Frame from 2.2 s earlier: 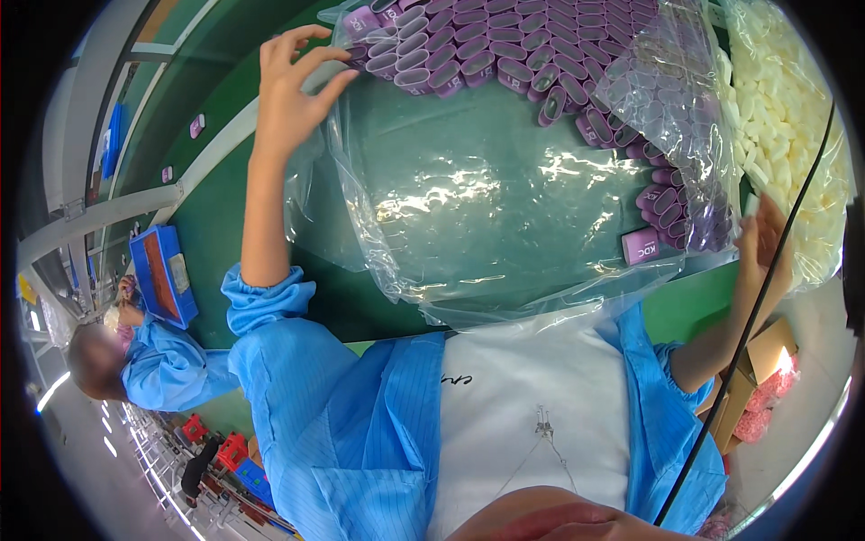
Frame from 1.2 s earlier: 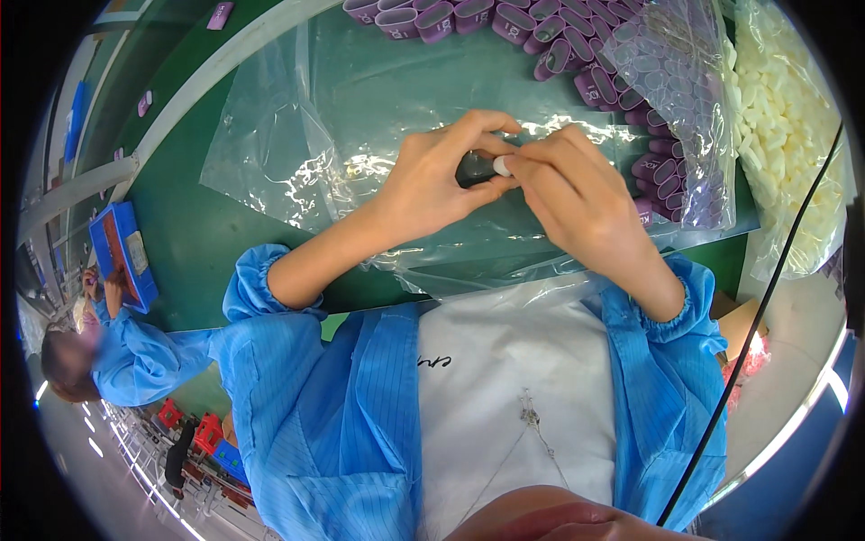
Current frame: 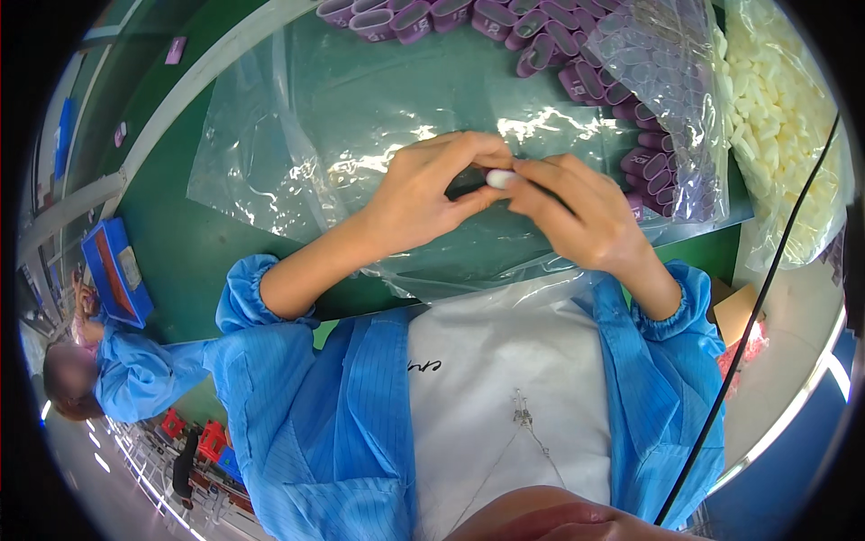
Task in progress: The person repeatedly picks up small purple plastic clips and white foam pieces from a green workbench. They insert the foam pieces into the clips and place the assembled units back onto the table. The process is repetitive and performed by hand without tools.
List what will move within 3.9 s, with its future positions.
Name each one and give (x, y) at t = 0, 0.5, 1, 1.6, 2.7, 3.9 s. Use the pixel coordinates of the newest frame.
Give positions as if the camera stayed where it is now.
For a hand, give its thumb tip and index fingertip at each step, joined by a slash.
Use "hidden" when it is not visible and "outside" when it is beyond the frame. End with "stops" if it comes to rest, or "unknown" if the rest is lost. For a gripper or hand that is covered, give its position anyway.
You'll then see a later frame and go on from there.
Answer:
purple plastic clip: (492, 177) (222, 21) (219, 9) (137, 99) stops
white foam piece: (501, 179) (214, 5) (186, 35) (141, 101) stops
purple plastic clip: hidden hidden hidden (332, 51) (483, 158) (484, 150)
white foam piece: hidden hidden hidden (683, 123) (489, 157) (501, 152)
left hand: (498, 189)/(502, 149) (214, 22)/(214, 9) outside (341, 78)/(317, 42) (497, 169)/(493, 145) (470, 161)/(470, 133)
right hand: (529, 206)/(514, 177) (742, 131)/(748, 138) (729, 123)/(741, 129) (629, 142)/(645, 112) (518, 183)/(503, 154) (580, 173)/(582, 140)

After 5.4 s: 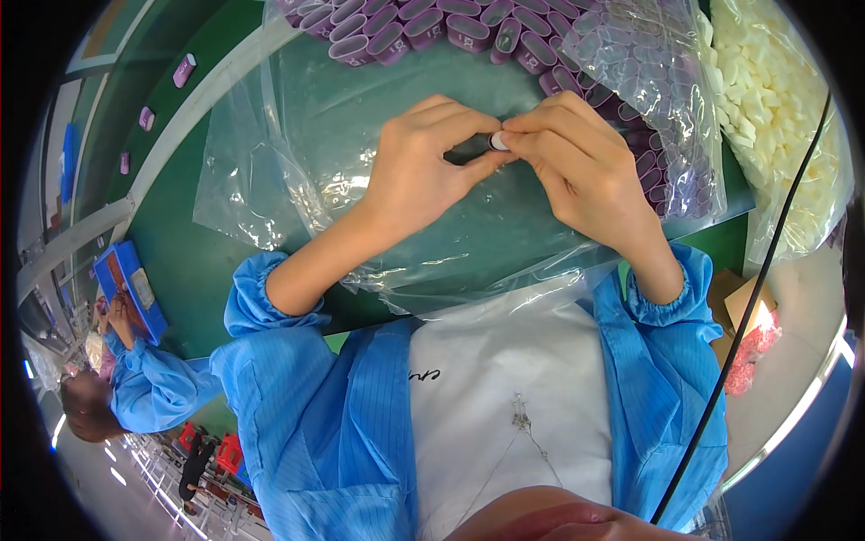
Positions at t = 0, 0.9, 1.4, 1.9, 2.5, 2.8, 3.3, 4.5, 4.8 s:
purple plastic clip: (493, 141) (486, 152) (490, 153) (518, 153) (211, 32) (168, 78) stops
white foam piece: (500, 139) (503, 145) (503, 147) (516, 154) (208, 25) hidden hidden hidden hidden
purple plastic clip: hidden hidden hidden hidden hidden outside (509, 119) (472, 148) (479, 146)
white foam piece: hidden hidden hidden hidden hidden (775, 111) (592, 128) (480, 150) (485, 145)
left hand: (500, 155)/(496, 130) (499, 158)/(496, 136) (502, 162)/(498, 139) (500, 163)/(503, 140) (206, 28)/(213, 11) (329, 0)/outside (479, 134)/(479, 115) (486, 159)/(488, 126) (489, 158)/(492, 128)
right hand: (529, 155)/(515, 138) (532, 157)/(522, 140) (539, 173)/(522, 142) (522, 177)/(504, 150) (728, 112)/(737, 103) (759, 111)/(758, 99) (555, 147)/(553, 110) (521, 165)/(514, 142) (519, 171)/(505, 143)

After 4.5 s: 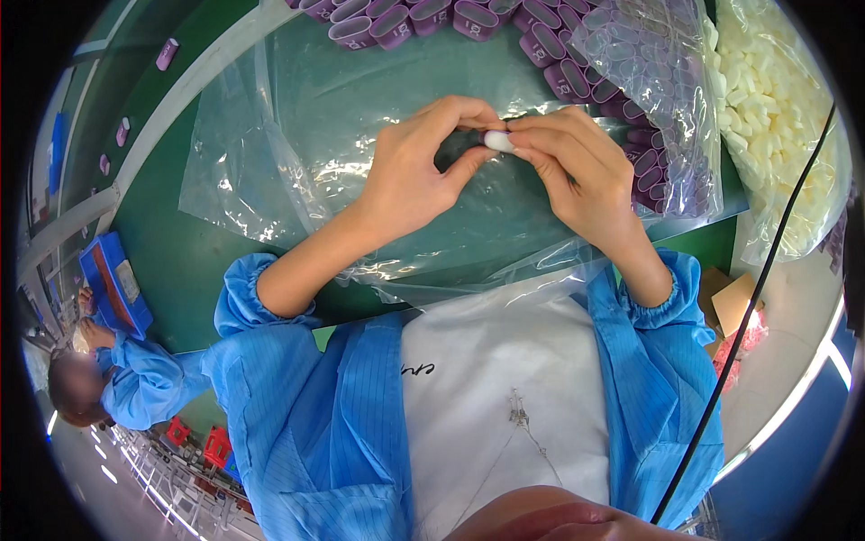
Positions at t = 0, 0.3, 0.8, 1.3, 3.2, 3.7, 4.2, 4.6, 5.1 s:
purple plastic clip: (487, 138) (491, 138) (197, 32) hidden (115, 118) stops
white foam piece: (499, 141) (499, 138) (190, 21) hidden (118, 105) stops
purple plastic clip: hidden hidden hidden hidden (485, 157) (489, 164) (479, 153) (184, 31) (165, 38)
white foam piece: hidden hidden hidden hidden (500, 158) (504, 164) (483, 152) hidden hidden
left hand: (487, 150)/(491, 117) (489, 149)/(495, 118) (195, 42)/(186, 28) outside (495, 172)/(498, 128) (499, 172)/(497, 130) (467, 156)/(467, 121) (183, 23)/(188, 13) (386, 45)/(364, 24)
right hand: (522, 158)/(518, 134) (520, 164)/(509, 135) (744, 127)/(747, 115) (732, 127)/(737, 122) (524, 174)/(521, 156) (521, 179)/(528, 160) (571, 169)/(585, 150) (726, 123)/(729, 108) (737, 132)/(741, 124)

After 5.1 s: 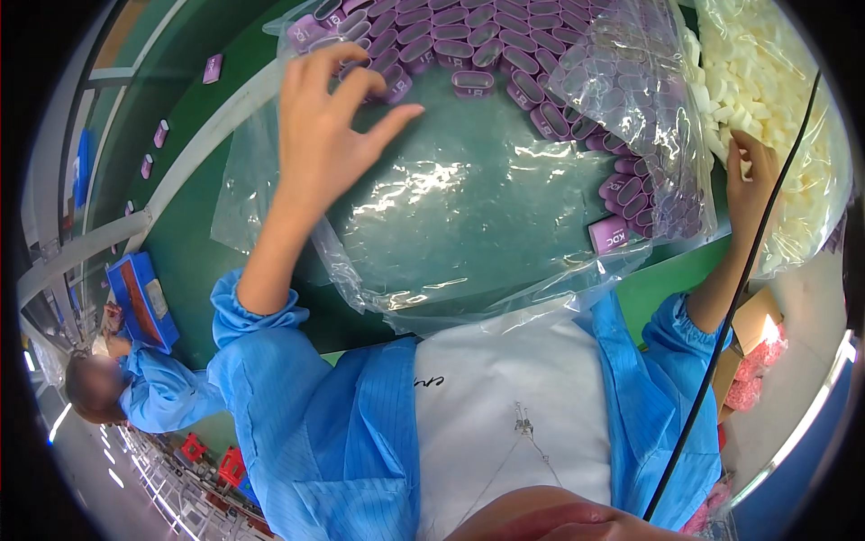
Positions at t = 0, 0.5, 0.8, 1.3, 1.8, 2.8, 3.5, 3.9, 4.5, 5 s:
purple plastic clip: hidden (400, 97) (455, 170) hidden hidden (469, 211) (472, 213) (471, 216) (440, 200) (213, 82)
white foam piece: hidden hidden (743, 127) (542, 171) (537, 163) (475, 213) (474, 213) (480, 215) (445, 194) (219, 73)
purple plastic clip: (395, 85) (413, 94) (469, 160) (483, 157) (488, 157) (487, 148) stops
left hand: (392, 95)/(372, 78) (403, 110)/(406, 76) (460, 177)/(473, 145) (479, 193)/(491, 173) (471, 195)/(490, 184) (493, 219)/(495, 174) (494, 222)/(499, 186) (501, 225)/(497, 187) (430, 183)/(436, 162) (203, 68)/(220, 43)
right hand: (730, 144)/(733, 136) (705, 135)/(712, 125) (739, 130)/(748, 127) (562, 186)/(567, 165) (550, 172)/(556, 148) (516, 220)/(507, 202) (512, 232)/(502, 208) (503, 211)/(509, 200) (628, 175)/(606, 176) (729, 138)/(731, 129)

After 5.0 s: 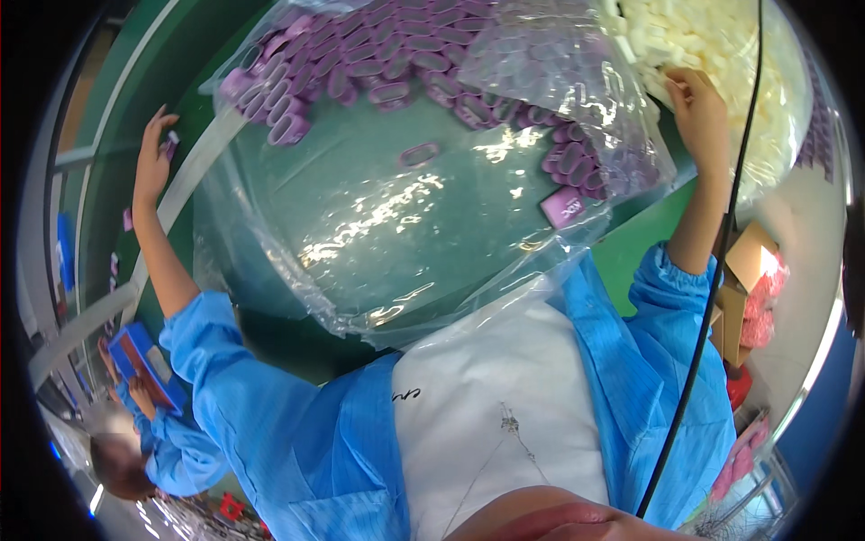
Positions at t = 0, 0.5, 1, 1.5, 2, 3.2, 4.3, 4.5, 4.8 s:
purple plastic clip: (169, 146) (140, 222) stops
white foam piece: (173, 137) (141, 214) stops
purple plastic clip: (420, 154) (420, 154) (430, 174) (418, 181) (416, 185) (422, 187) (136, 223) stops
white foam piece: hidden hidden (440, 179) (422, 178) (428, 182) (446, 186) (137, 215) stops
purple plastic clip: (389, 96) (389, 96) (389, 96) (389, 96) (389, 96) (389, 96) (394, 109) (420, 171) (429, 186)
white foam piece: hidden hidden hidden hidden hidden hidden (665, 57) (605, 65) (451, 172)
left hand: (158, 135)/(169, 107) (415, 174)/(394, 133) (436, 188)/(427, 165) (437, 190)/(432, 165) (435, 194)/(436, 168) (438, 198)/(438, 174) (402, 124)/(386, 96) (430, 179)/(415, 164) (439, 201)/(428, 181)
right hand: (673, 83)/(673, 74) (657, 95)/(662, 86) (469, 181)/(450, 169) (452, 181)/(439, 175) (447, 183)/(445, 177) (471, 203)/(453, 181) (678, 67)/(682, 55) (648, 80)/(657, 75) (465, 197)/(461, 160)

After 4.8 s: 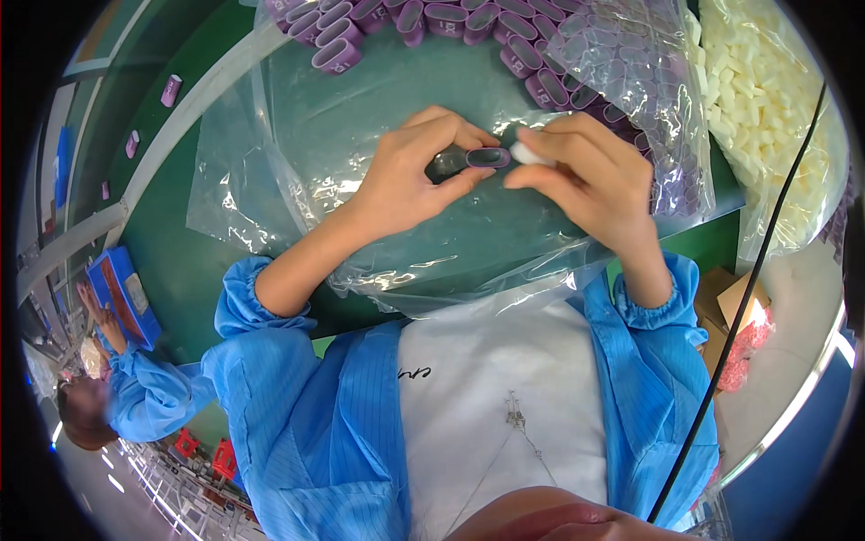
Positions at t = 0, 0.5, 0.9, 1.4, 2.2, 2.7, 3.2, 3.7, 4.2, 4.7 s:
purple plastic clip: (488, 158) (466, 163) (469, 166) (474, 169) (193, 52) (161, 77) stops
white foam piece: (530, 153) (465, 162) (479, 165) (487, 167) (291, 87) (165, 66) stops
purple plastic clip: (337, 55) (337, 55) (337, 55) (337, 55) (337, 55) (331, 62) (474, 156) (470, 167) stops
white foam piece: hidden hidden hidden hidden hidden (712, 99) (503, 150) (471, 163) (476, 162) (479, 166)
left hand: (479, 174)/(474, 150) (488, 175)/(482, 155) (488, 178)/(484, 154) (489, 179)/(485, 160) (185, 47)/(190, 37) (343, 72)/(309, 58) (485, 175)/(472, 116) (485, 175)/(485, 145) (481, 173)/(484, 144) (482, 178)/(488, 151)
right hand: (516, 179)/(524, 138) (498, 168)/(488, 155) (523, 172)/(507, 154) (517, 188)/(492, 161) (717, 130)/(720, 111) (703, 110)/(716, 87) (502, 172)/(497, 129) (490, 176)/(484, 159) (496, 179)/(490, 156) (510, 192)/(497, 159)

